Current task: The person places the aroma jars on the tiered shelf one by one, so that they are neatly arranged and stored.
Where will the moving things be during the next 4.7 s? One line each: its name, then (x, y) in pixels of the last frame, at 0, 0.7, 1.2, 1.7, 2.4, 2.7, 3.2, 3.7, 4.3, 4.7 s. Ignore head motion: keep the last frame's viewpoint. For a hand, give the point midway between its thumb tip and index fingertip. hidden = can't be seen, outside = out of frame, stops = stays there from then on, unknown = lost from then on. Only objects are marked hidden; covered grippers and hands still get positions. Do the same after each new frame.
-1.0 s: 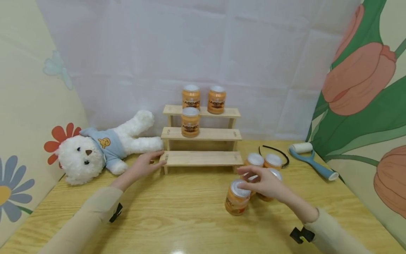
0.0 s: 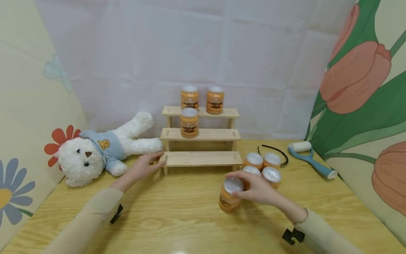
orange aroma jar with white lid: (231, 195) (227, 194) (226, 194) (223, 195) (227, 194) (231, 181) (229, 158) (222, 137) (213, 127) (209, 126)
right hand: (215, 184) (213, 180) (212, 185) (210, 185) (212, 184) (216, 172) (214, 149) (207, 128) (197, 118) (193, 116)

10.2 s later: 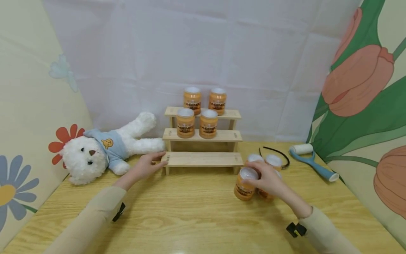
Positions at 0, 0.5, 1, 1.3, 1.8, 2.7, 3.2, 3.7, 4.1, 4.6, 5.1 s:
orange aroma jar with white lid: (246, 184) (241, 184) (241, 184) (240, 186) (241, 178) (237, 141) (232, 130) (230, 128) stops
right hand: (229, 172) (227, 172) (226, 174) (225, 178) (228, 169) (224, 132) (220, 120) (219, 118) (217, 117) stops

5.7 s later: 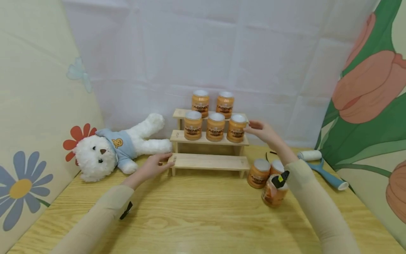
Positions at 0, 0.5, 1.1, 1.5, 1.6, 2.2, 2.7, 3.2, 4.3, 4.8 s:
orange aroma jar with white lid: (274, 191) (274, 191) (274, 191) (274, 191) (274, 192) (272, 192) (272, 192) (270, 191) (244, 174) (223, 167)
right hand: (233, 124) (242, 139) (255, 162) (259, 174) (260, 175) (256, 177) (259, 180) (257, 180) (230, 164) (208, 156)

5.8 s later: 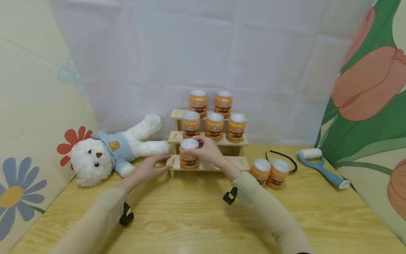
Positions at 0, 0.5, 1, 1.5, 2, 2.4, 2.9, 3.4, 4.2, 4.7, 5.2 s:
orange aroma jar with white lid: (259, 172) (259, 172) (259, 172) (259, 172) (259, 172) (259, 172) (259, 172) (259, 175) (257, 180) stops
right hand: (174, 145) (173, 143) (174, 145) (174, 145) (178, 146) (195, 147) (222, 150) (241, 158) (242, 167) (241, 170) (240, 171)

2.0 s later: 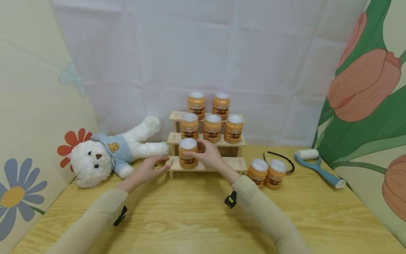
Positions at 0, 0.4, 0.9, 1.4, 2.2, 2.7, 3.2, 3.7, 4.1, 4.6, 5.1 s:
orange aroma jar with white lid: (257, 173) (257, 173) (257, 173) (256, 175) (255, 179) (254, 181) (254, 181) (249, 173) (238, 168) (224, 159) (215, 155)
right hand: (177, 147) (193, 148) (220, 151) (239, 159) (240, 167) (239, 170) (238, 171) (234, 163) (224, 156) (210, 148) (203, 146)

